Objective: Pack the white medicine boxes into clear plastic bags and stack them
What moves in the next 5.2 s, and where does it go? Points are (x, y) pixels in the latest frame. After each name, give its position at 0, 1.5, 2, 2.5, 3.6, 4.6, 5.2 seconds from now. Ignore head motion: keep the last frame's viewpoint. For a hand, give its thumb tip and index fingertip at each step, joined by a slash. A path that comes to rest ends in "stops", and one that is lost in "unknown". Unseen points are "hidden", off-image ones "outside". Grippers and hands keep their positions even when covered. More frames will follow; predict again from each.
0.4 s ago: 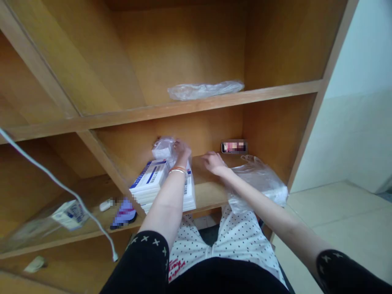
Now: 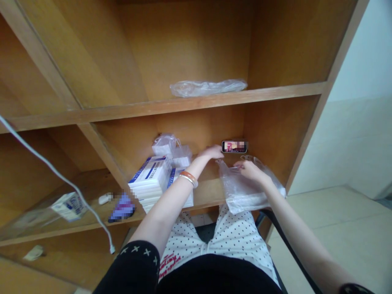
clear plastic bag: (246, 181) (243, 186) (253, 170) (239, 182) (223, 208) (221, 214) (220, 203)
left hand: (224, 150)/(221, 147) (233, 161)/(230, 164) (222, 173)/(225, 174) (204, 176)/(204, 166) (206, 182)/(207, 181) (216, 184)/(213, 186) (209, 179)/(205, 179)
right hand: (241, 168)/(233, 167) (239, 167)/(245, 170) unknown

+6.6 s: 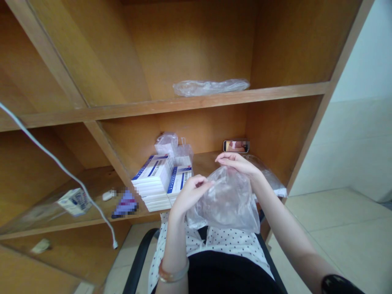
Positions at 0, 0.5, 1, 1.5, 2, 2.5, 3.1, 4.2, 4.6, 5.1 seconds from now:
clear plastic bag: (225, 202) (217, 209) (243, 204) (235, 179) (226, 175) (219, 169) (223, 186) (224, 185) (221, 178) (220, 178)
left hand: (214, 183)/(209, 193) (195, 185)/(196, 189) (226, 198)/(214, 217) (214, 181)/(214, 191) (208, 174)/(208, 170) (226, 181)/(227, 181) (217, 201)/(214, 190) (214, 195)/(217, 184) (213, 187)/(218, 184) (218, 189)/(220, 189)
right hand: (220, 163)/(217, 163) (226, 167)/(229, 173) (263, 178)/(271, 189) (249, 170)/(244, 159) (243, 178)/(236, 164) (240, 180)/(230, 172) (241, 184)/(235, 172) (244, 181)/(235, 174) (236, 179)/(230, 176) (236, 172)/(229, 171)

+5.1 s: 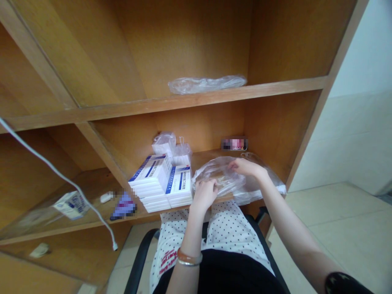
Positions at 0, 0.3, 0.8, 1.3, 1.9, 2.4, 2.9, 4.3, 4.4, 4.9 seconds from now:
clear plastic bag: (219, 177) (220, 180) (221, 183) (222, 181) (217, 182) (216, 183) (216, 182) (228, 193) stops
bunch of white and blue medicine boxes: (179, 185) (179, 185) (179, 185) (179, 185) (179, 183) (180, 184) (180, 184) (193, 160) (205, 156) (220, 150)
left hand: (217, 188)/(219, 188) (218, 189)/(215, 186) (223, 200)/(215, 192) (211, 176)/(212, 174) (193, 196)/(189, 185) (189, 203)/(183, 188) (190, 206)/(183, 196) (207, 189)/(193, 183) (218, 184)/(211, 178) (215, 181)/(194, 159)
right hand: (235, 170)/(228, 170) (235, 177)/(232, 173) (236, 184)/(237, 178) (234, 179)/(232, 175) (230, 169)/(229, 169) (214, 182)/(210, 177) (211, 180)/(205, 171) (212, 165)/(201, 151) (213, 163)/(208, 149) (231, 159)/(227, 134)

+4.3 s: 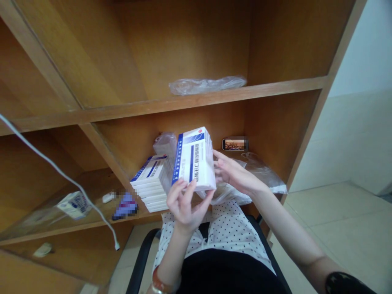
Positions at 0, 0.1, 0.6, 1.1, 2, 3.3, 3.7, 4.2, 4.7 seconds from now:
clear plastic bag: (225, 193) (225, 193) (225, 193) (220, 191) (213, 189) (210, 190) (206, 188) (208, 184) (206, 184)
bunch of white and blue medicine boxes: (194, 159) (205, 156) (221, 150) (205, 176) (212, 178) (205, 179) (202, 182) stops
left hand: (208, 188)/(194, 182) (219, 183)/(212, 177) (216, 180)/(195, 159) unknown
right hand: (213, 165)/(202, 151) (214, 163)/(208, 149) (231, 158)/(227, 133) (220, 186)/(203, 162) (225, 185)/(207, 165) (212, 185)/(203, 161) (205, 188)/(200, 163) (230, 174)/(226, 173) (229, 170)/(239, 179)

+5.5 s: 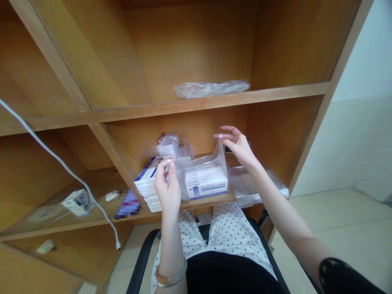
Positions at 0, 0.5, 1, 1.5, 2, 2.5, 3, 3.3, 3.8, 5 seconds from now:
clear plastic bag: (205, 176) (206, 176) (213, 183) (210, 184) (210, 185) (208, 185) (207, 186) (208, 185) (209, 183) (205, 182)
left hand: (173, 164)/(176, 163) (183, 165)/(178, 152) (199, 170)/(199, 160) (210, 176)/(212, 162) (202, 173)/(197, 162) (196, 170)/(196, 166) (197, 171)/(200, 172) (191, 171)/(194, 172) (196, 170)/(199, 172) unknown
right hand: (221, 139)/(221, 128) (221, 142)/(223, 133) (210, 164)/(209, 163) (208, 168)/(205, 172) (209, 167)/(205, 172) (204, 176)/(198, 176) (205, 178)/(198, 179) (208, 175)/(202, 177) (212, 168)/(209, 170) (212, 184)/(208, 191)

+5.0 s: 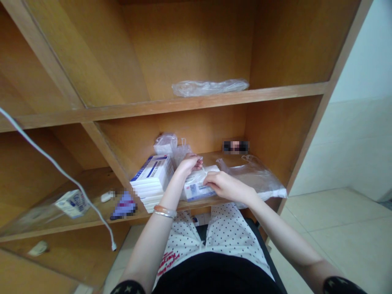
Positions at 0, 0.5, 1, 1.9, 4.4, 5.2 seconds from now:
clear plastic bag: (202, 183) (205, 183) (205, 181) (203, 181) (180, 150) (180, 150)
bunch of white and blue medicine boxes: (202, 185) (205, 185) (205, 182) (203, 181) (181, 152) (181, 152)
right hand: (210, 184)/(206, 192) (216, 174)/(207, 170) (210, 176)/(210, 158) (218, 188)/(205, 168) (237, 170)/(233, 170) (240, 171)/(234, 165)

